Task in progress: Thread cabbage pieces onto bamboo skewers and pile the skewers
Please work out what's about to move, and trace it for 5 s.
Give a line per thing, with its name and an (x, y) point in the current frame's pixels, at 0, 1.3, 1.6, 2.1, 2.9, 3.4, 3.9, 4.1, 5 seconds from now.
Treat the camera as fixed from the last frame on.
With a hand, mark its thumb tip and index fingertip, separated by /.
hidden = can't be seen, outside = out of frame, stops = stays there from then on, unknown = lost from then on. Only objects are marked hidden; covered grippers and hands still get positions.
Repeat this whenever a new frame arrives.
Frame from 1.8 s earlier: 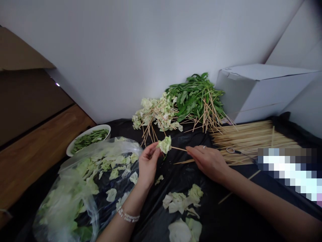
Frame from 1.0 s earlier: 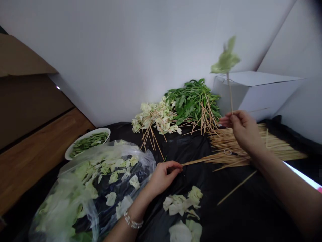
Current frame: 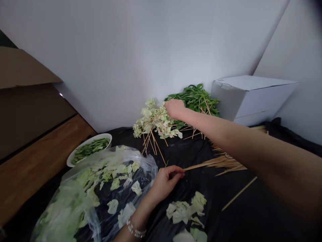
small yellow-green cabbage piece: (199, 202) (199, 202) (201, 201) (197, 193) (171, 158) (170, 158) (168, 156) (169, 157) (171, 161)
left hand: (183, 174)/(186, 174) (197, 194)/(196, 191) (199, 206)/(197, 198) (194, 195)/(199, 180) (170, 160)/(167, 154) (168, 159)/(166, 154) (169, 161)/(165, 154) (171, 163)/(167, 155) (167, 156)/(168, 156)
right hand: (164, 115)/(164, 112) (192, 161)/(192, 164) (191, 162)/(184, 161) (194, 162)/(186, 159) (195, 159)/(187, 155) (195, 159)/(188, 154) (197, 160)/(187, 156) (197, 160)/(188, 159) (197, 159)/(186, 157)

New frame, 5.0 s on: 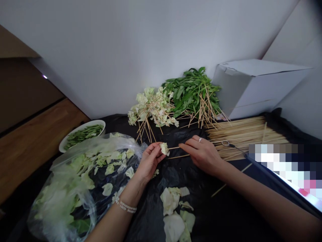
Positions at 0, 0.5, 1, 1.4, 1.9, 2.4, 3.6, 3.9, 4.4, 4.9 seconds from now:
bamboo skewer for pale cabbage: (178, 147) (179, 145) (177, 149) (179, 146) (180, 143) (180, 144) (185, 137) stops
small yellow-green cabbage piece: (165, 149) (165, 145) (164, 148) (172, 145) (173, 143) (173, 143) (178, 136) stops
broad white cabbage piece: (174, 227) (174, 227) (174, 227) (174, 227) (174, 227) (174, 227) (174, 227) (174, 227) (182, 209) (175, 151)
pale cabbage leaf piece: hidden hidden hidden hidden hidden hidden (170, 161) (178, 165) stops
left hand: (160, 145)/(161, 144) (162, 147)/(161, 146) (164, 152)/(160, 147) (175, 161)/(171, 153) (173, 234)/(192, 198) outside/(193, 220) (176, 169)/(175, 156) (178, 196)/(182, 177) (178, 214)/(179, 206) (174, 155)/(173, 152)
right hand: (190, 148)/(179, 146) (191, 147)/(180, 144) (189, 150)/(178, 149) (190, 148)/(179, 146) (191, 147)/(181, 144) (190, 147)/(181, 144) (192, 140)/(185, 139) (193, 139)/(185, 138) (192, 139)/(185, 137) (188, 141)/(184, 143)

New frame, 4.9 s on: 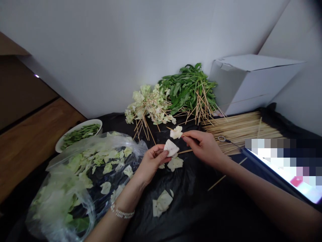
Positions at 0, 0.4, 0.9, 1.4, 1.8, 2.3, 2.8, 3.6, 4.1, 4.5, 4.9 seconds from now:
bamboo skewer for pale cabbage: (184, 135) (180, 148) (179, 154) (178, 157) (179, 155) (176, 161) (172, 172) (188, 144) (178, 139) (175, 145) (176, 146)
small yellow-green cabbage piece: (176, 132) (172, 145) (168, 152) (166, 156) (170, 155) (165, 163) (164, 176) (181, 144) (169, 138) (167, 144) (167, 144)
broad white cabbage piece: (171, 148) (170, 152) (173, 149) (170, 150) (171, 148) (168, 149) (167, 151) (160, 145) (156, 140) stops
left hand: (171, 152)/(170, 149) (172, 153)/(172, 151) (176, 160)/(170, 153) (172, 159)/(167, 152) (172, 159)/(169, 151) (174, 157)/(169, 152) (173, 152)/(168, 151) (161, 145)/(158, 144) (157, 144)/(154, 142) (158, 144)/(154, 143) (159, 145)/(153, 145)
right hand: (185, 138)/(181, 140) (175, 155)/(176, 155) (175, 155)/(180, 157) (177, 156)/(177, 159) (177, 156)/(180, 159) (176, 159)/(176, 162) (174, 159)/(168, 156) (190, 140)/(188, 139) (185, 142)/(177, 139) (184, 148)/(176, 145) (186, 149)/(176, 147)

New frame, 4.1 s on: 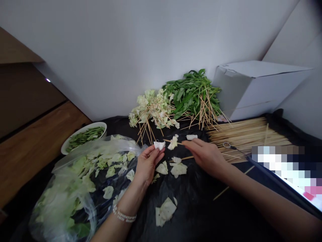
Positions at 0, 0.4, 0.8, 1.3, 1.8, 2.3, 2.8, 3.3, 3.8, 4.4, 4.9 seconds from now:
bamboo skewer for pale cabbage: (182, 144) (179, 150) (179, 151) (180, 152) (179, 153) (179, 156) (185, 142) (185, 142) (180, 151) stops
small yellow-green cabbage piece: (173, 143) (171, 149) (171, 149) (171, 150) (172, 151) (173, 151) (179, 137) (179, 136) (172, 147) stops
broad white cabbage piece: (159, 145) (161, 145) (161, 145) (164, 146) (165, 148) (169, 151) (175, 137) (175, 136) (168, 147) stops
pale cabbage leaf piece: (177, 169) (177, 169) (177, 169) (177, 169) (177, 169) (177, 169) (178, 167) (178, 161) (156, 145) (161, 151) (160, 147)
left hand: (161, 149)/(158, 146) (162, 149)/(157, 147) (163, 150)/(157, 150) (166, 152)/(160, 151) (167, 154)/(162, 153) (169, 154)/(166, 155) (182, 174)/(179, 168) (177, 163)/(178, 160) (158, 147)/(157, 147) (160, 149)/(161, 146) (161, 149)/(158, 145)
right hand: (190, 148)/(181, 144) (188, 153)/(180, 151) (190, 155)/(180, 152) (188, 156)/(181, 156) (189, 158)/(183, 160) (184, 158)/(183, 163) (190, 144)/(187, 148) (190, 145)/(186, 148) (184, 153)/(180, 155) stops

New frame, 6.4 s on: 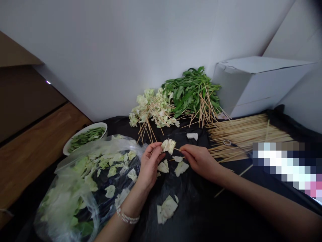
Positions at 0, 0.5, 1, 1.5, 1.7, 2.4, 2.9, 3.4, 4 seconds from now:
small triangular cabbage piece: (164, 167) (164, 166) (165, 159) (157, 144) (160, 146) (160, 144) (162, 146) (164, 146) (166, 146)
left hand: (160, 146)/(161, 145) (158, 168)/(172, 162) (163, 161)/(167, 156) (160, 147)/(152, 143) (163, 148)/(158, 143) (158, 146)/(157, 143) (160, 147)/(158, 144) (163, 148)/(162, 144) (165, 149)/(164, 145)

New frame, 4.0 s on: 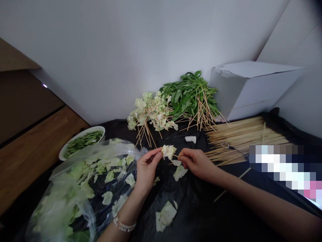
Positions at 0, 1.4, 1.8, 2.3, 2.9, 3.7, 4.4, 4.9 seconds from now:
bamboo skewer for pale cabbage: (177, 157) (194, 115) (269, 75) (190, 94) (162, 106) hidden hidden hidden
white cabbage stem strip: (191, 139) (191, 139) (191, 139) (191, 139) (191, 139) (175, 160) stops
left hand: (163, 153)/(162, 149) (179, 168)/(181, 166) (189, 205)/(193, 201) (190, 202)/(194, 192) (189, 200)/(194, 190) (175, 162)/(171, 155) (175, 160)/(172, 159) (171, 166)/(173, 163)
right hand: (180, 157)/(181, 164) (204, 126)/(201, 128) (257, 97)/(254, 99) (196, 106)/(192, 106) (181, 118)/(176, 120) (180, 159)/(178, 157) (183, 151)/(183, 153) (179, 178)/(168, 169)

